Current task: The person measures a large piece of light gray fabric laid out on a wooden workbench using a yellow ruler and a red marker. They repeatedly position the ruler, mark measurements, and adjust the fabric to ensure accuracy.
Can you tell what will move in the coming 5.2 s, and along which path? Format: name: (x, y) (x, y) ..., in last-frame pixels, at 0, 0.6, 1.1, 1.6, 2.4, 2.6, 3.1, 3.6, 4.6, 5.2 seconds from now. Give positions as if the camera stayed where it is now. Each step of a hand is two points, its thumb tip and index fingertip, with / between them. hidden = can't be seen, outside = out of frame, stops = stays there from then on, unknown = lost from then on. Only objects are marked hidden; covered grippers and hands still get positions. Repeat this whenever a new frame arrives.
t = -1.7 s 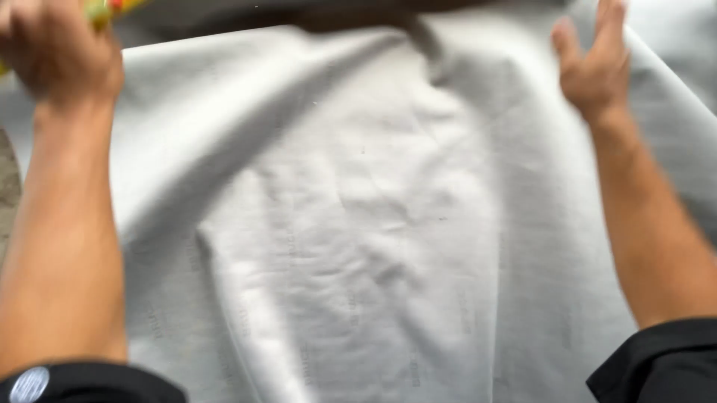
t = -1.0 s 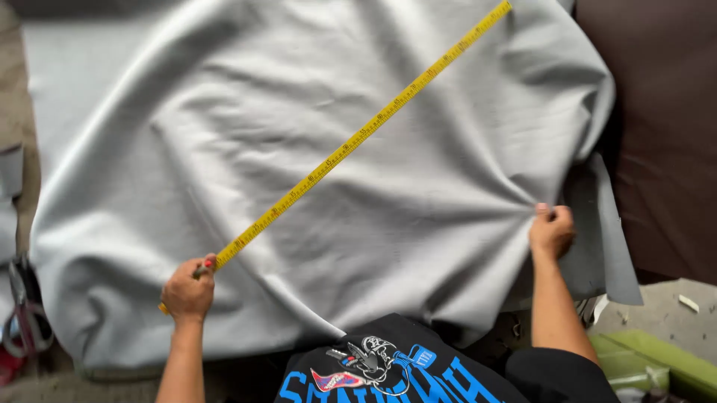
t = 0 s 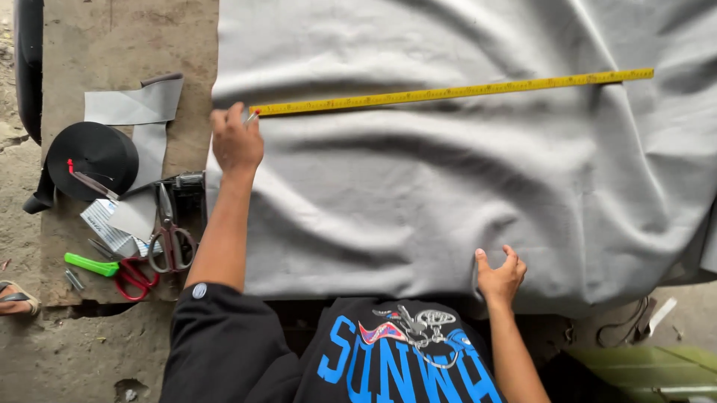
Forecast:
large light gray fabric sheet: (470, 140) (440, 155) (448, 145) (446, 140) (425, 137) (427, 146) (403, 124) stops
long yellow ruler: (439, 94) (404, 138) (404, 138) (404, 138) (404, 138) (404, 138) (385, 135) (380, 129) (369, 137) (370, 138)
red-capped marker pen: (251, 116) (213, 209) (206, 216) (235, 214) (220, 195) (222, 192) (239, 178) (234, 167) (243, 180) (241, 180)
left hand: (254, 120)/(241, 110) (227, 213)/(193, 203) (208, 221)/(192, 217) (235, 215)/(220, 207) (223, 201)/(214, 206) (231, 201)/(216, 193) (231, 179)/(231, 179) (217, 170)/(218, 167) (231, 184)/(212, 164) (230, 180)/(212, 163)
right hand: (482, 255)/(508, 249) (496, 284)/(492, 290) (538, 311)/(534, 315) (513, 309)/(532, 319) (457, 289)/(445, 306) (453, 294)/(451, 314) (408, 185)/(425, 164) (373, 146)/(384, 131) (362, 146)/(378, 131) (360, 147)/(378, 132)

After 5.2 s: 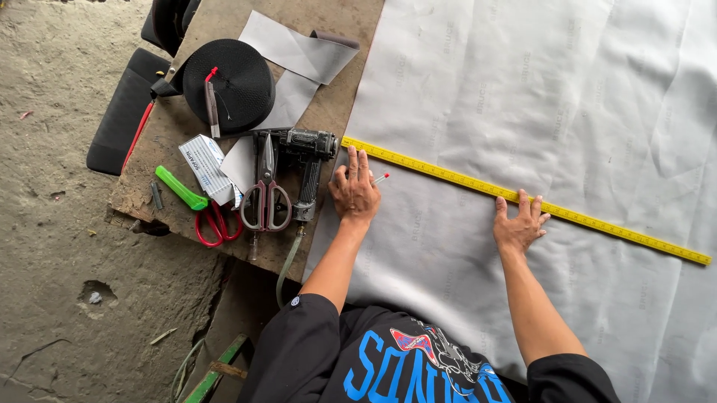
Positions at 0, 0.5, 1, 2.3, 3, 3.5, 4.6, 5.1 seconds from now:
large light gray fabric sheet: (532, 174) (532, 174) (532, 174) (532, 174) (532, 174) (560, 199) (569, 192) (552, 171)
long yellow ruler: (523, 199) (526, 200) (530, 205) (547, 212) stops
red-capped marker pen: (380, 179) (380, 178) (382, 180) (465, 312) outside (551, 380) (416, 343) (428, 227)
left hand: (367, 173)/(362, 151) (367, 174)/(363, 151) (368, 175)/(364, 152) (465, 307)/(473, 291) outside (562, 380)/(548, 394) (424, 345)/(422, 341) (413, 233)/(418, 212)
right hand: (499, 198)/(520, 191) (500, 198)/(520, 192) (500, 200)/(522, 193) outside outside outside outside unknown

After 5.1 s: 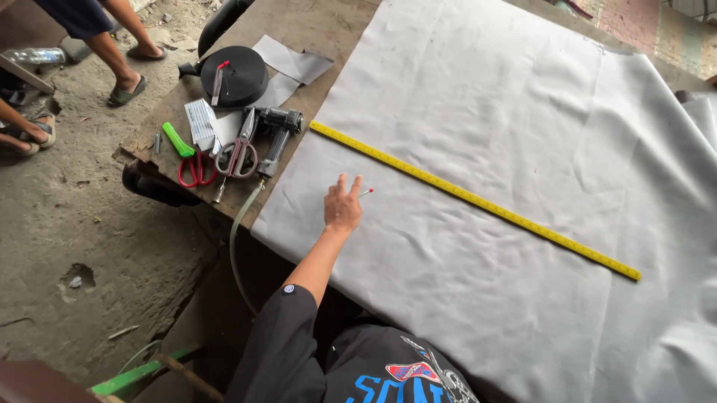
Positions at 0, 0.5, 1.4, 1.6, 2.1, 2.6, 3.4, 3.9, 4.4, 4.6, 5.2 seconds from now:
long yellow ruler: (473, 199) (465, 195) (468, 192) (470, 191) (462, 189) stops
red-capped marker pen: (365, 194) (386, 167) (385, 162) (385, 163) (388, 161) (463, 175) (659, 251) (657, 253) (662, 259) (662, 259) (669, 248)
left hand: (352, 197)/(358, 180) (374, 166)/(373, 152) (374, 161)/(374, 143) (375, 162)/(375, 143) (377, 164)/(378, 144) (482, 176)/(462, 180) (663, 264)/(648, 263) (658, 266)/(643, 263) (660, 268)/(646, 266) (659, 268)/(645, 265) (675, 258)/(662, 262)

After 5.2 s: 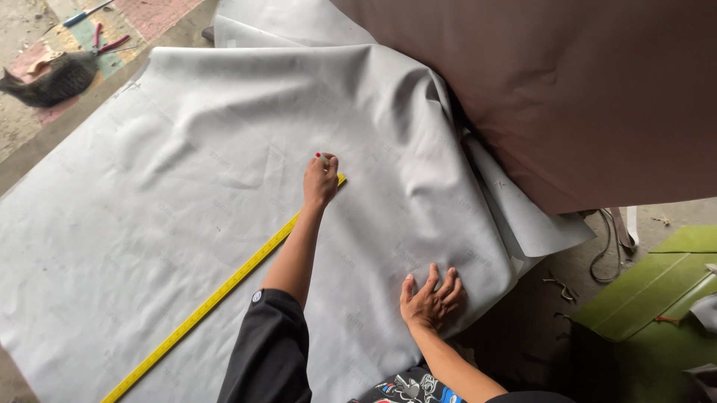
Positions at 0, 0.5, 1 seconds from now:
red-capped marker pen: (323, 160) (214, 323) (160, 326)
left hand: (333, 161)/(336, 169) (221, 334)/(210, 325) (169, 332)/(154, 334)
right hand: (411, 277)/(435, 266) (406, 296)/(432, 279) outside

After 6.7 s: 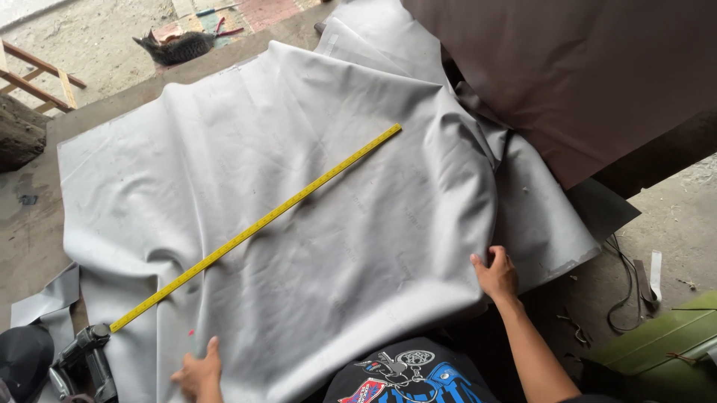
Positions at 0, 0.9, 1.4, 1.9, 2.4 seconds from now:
large light gray fabric sheet: (291, 218) (277, 214) (281, 214) (270, 209) (277, 205)
red-capped marker pen: (190, 341) (201, 299) (161, 322) (114, 349) (312, 308)
left hand: (214, 339)/(189, 360) (203, 306)/(201, 315) unknown
right hand: (474, 257)/(489, 254) (466, 254)/(476, 253) (405, 289)/(412, 288) (387, 296)/(396, 297) (404, 299)/(408, 293)

